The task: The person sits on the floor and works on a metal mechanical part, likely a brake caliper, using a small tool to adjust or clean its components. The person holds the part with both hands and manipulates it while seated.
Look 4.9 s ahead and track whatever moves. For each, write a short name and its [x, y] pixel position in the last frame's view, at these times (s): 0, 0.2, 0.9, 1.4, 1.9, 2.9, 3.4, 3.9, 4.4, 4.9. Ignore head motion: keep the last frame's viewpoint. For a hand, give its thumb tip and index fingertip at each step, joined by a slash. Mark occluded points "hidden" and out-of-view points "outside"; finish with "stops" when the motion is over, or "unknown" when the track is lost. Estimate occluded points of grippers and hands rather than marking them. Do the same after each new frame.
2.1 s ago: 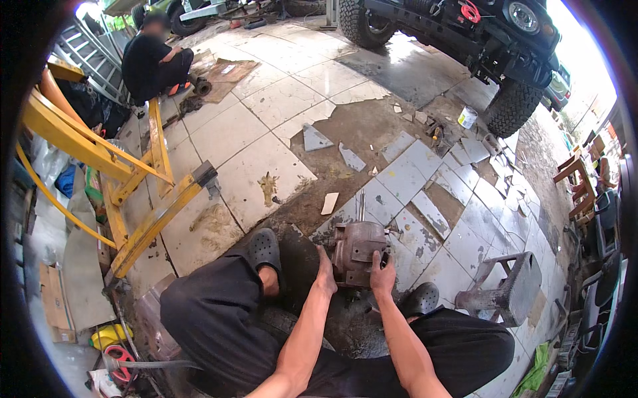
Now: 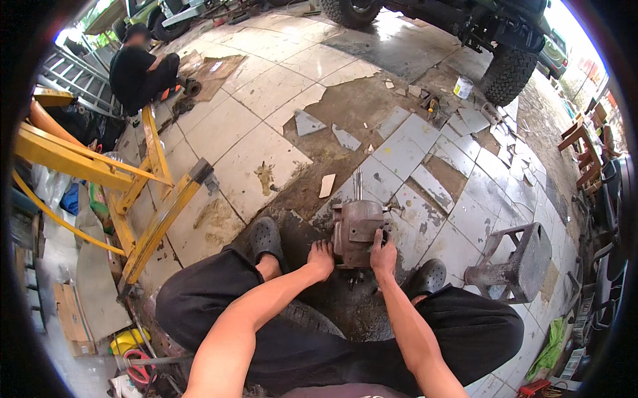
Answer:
right hand: [380, 230]/[387, 232] [379, 229]/[387, 232] [379, 230]/[388, 233] [381, 231]/[388, 233] [380, 230]/[389, 233] [378, 229]/[387, 234] [377, 230]/[388, 234] [373, 227]/[391, 218] [362, 228]/[381, 212] unknown

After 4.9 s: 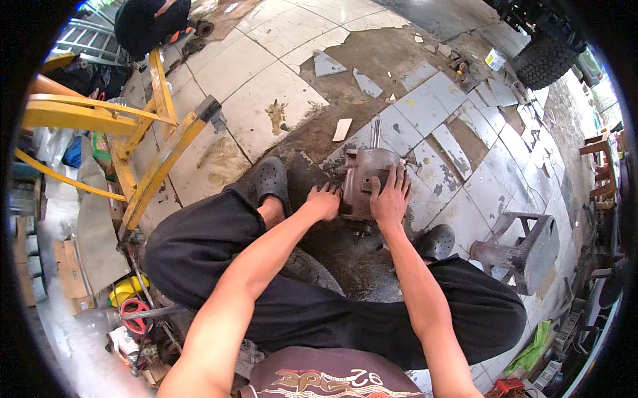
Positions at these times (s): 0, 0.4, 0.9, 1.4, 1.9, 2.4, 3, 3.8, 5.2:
left hand: [330, 208]/[337, 191] [326, 206]/[327, 202] [324, 214]/[338, 190] [325, 212]/[336, 185] [331, 210]/[334, 189] [330, 211]/[335, 190] [330, 212]/[334, 191] stops

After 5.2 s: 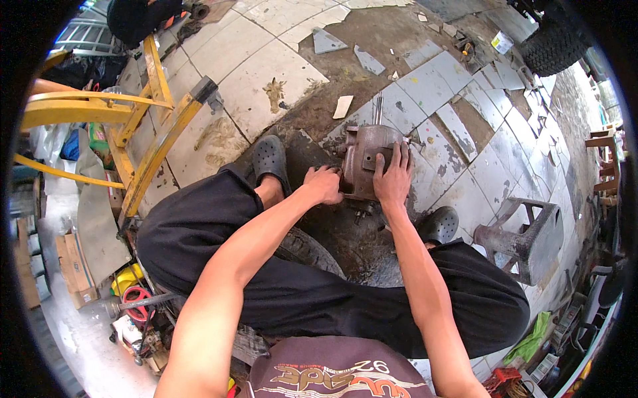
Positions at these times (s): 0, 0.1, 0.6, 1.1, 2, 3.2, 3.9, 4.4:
left hand: [339, 194]/[337, 173] [336, 191]/[336, 172] [331, 195]/[332, 181] [329, 192]/[329, 183] [329, 201]/[331, 181] [328, 200]/[332, 186] [333, 202]/[335, 187] [329, 195]/[336, 176]

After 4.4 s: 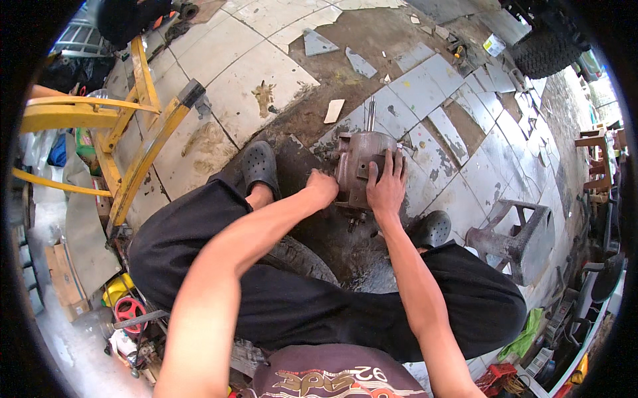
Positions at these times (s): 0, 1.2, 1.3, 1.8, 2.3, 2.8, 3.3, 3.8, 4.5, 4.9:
left hand: [321, 204]/[327, 184] [321, 193]/[321, 189] stops

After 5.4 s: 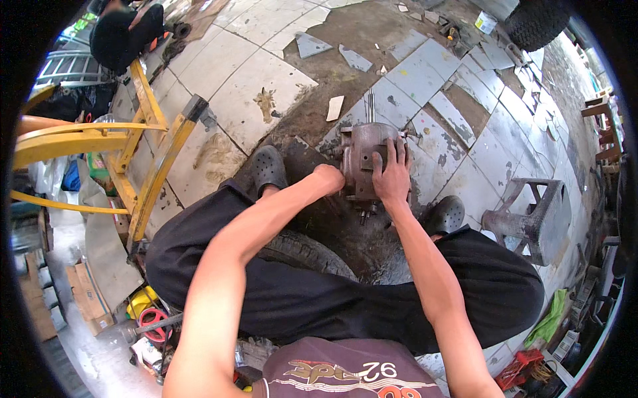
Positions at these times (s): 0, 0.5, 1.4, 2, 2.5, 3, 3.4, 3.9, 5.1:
metal gearbox housing with shaft: [373, 160] [371, 159] [368, 160] [367, 161] [368, 160] [376, 160] [375, 161] [383, 152] [376, 152]
flat brown strip of sandpaper: hidden hidden hidden [333, 155] [376, 152] [421, 160] [424, 168] [438, 149] [348, 171]
left hand: [326, 190]/[328, 186] [323, 187]/[324, 185] [323, 186]/[322, 184] [342, 154]/[333, 157] [330, 146]/[329, 143] [339, 179]/[338, 170] [338, 171]/[332, 175] [350, 173]/[346, 178] [331, 169]/[328, 161]
right hand: [375, 155]/[392, 139] [375, 155]/[390, 138] [374, 153]/[387, 137] [362, 145]/[372, 135] [371, 157]/[378, 148] [416, 168]/[419, 164] [423, 173]/[422, 171] [438, 158]/[433, 151] [358, 190]/[353, 178]

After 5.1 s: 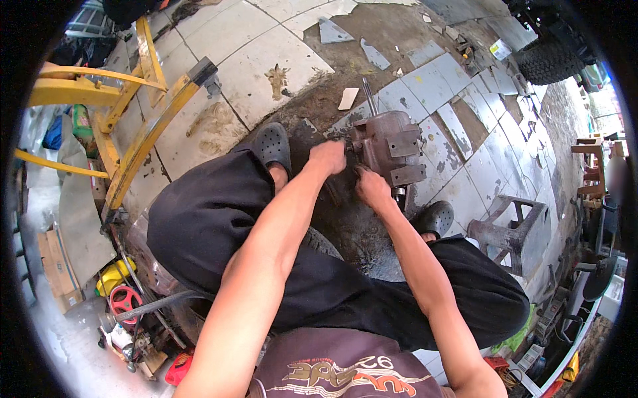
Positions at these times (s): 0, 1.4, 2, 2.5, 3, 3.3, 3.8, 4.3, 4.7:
flat brown strip of sandpaper: [355, 162] [379, 157] [360, 166] [362, 169] [360, 171] [360, 168] [354, 162] [355, 163] [355, 168]
left hand: [340, 157]/[336, 150] [341, 153]/[338, 151] [340, 153]/[340, 152] [340, 153]/[340, 153] [342, 156]/[342, 156] [342, 157]/[341, 156] [340, 158]/[346, 142] stops
right hand: [362, 183]/[358, 170] [383, 163]/[385, 155] [366, 180]/[366, 172] [369, 183]/[368, 172] [367, 179]/[368, 180] [367, 179]/[367, 178] [364, 178]/[361, 173] [363, 177]/[360, 171] [363, 185]/[360, 169]

